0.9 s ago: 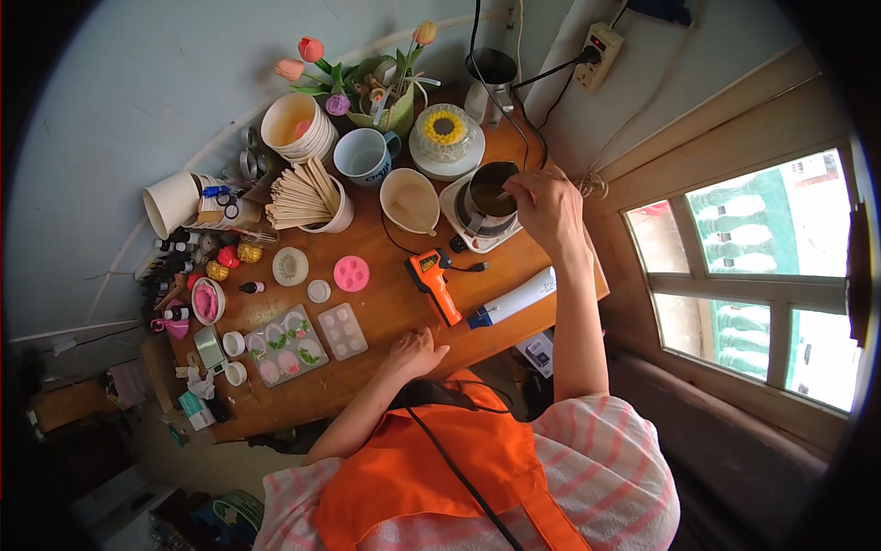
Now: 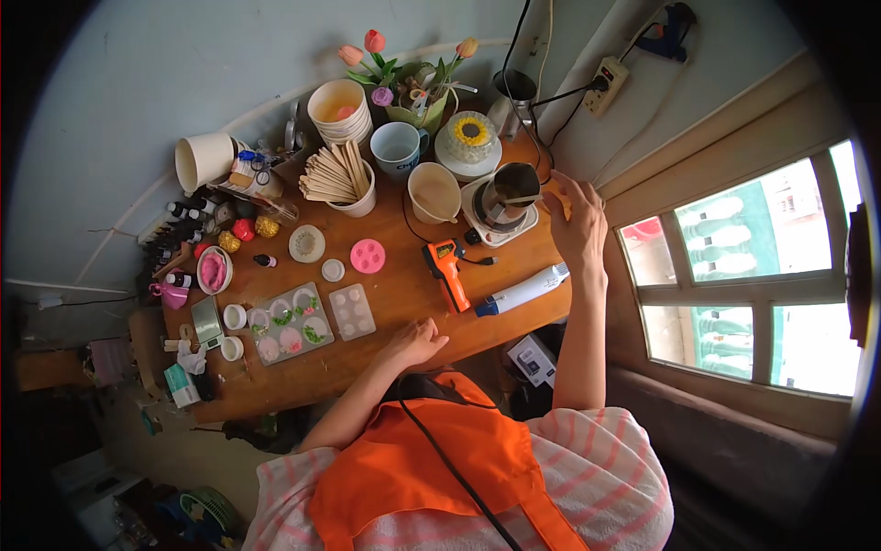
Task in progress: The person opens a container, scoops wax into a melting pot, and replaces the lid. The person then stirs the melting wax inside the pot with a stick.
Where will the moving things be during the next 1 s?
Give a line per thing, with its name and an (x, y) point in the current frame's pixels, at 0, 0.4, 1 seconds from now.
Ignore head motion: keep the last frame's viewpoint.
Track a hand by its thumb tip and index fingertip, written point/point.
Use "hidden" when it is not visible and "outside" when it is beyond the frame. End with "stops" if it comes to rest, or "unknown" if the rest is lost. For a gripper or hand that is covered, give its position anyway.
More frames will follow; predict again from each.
left hand: (443, 338)/(430, 329) (339, 357)/(349, 369) (285, 402)/(277, 396)
right hand: (552, 195)/(555, 180) (480, 336)/(486, 335) (392, 368)/(418, 351)

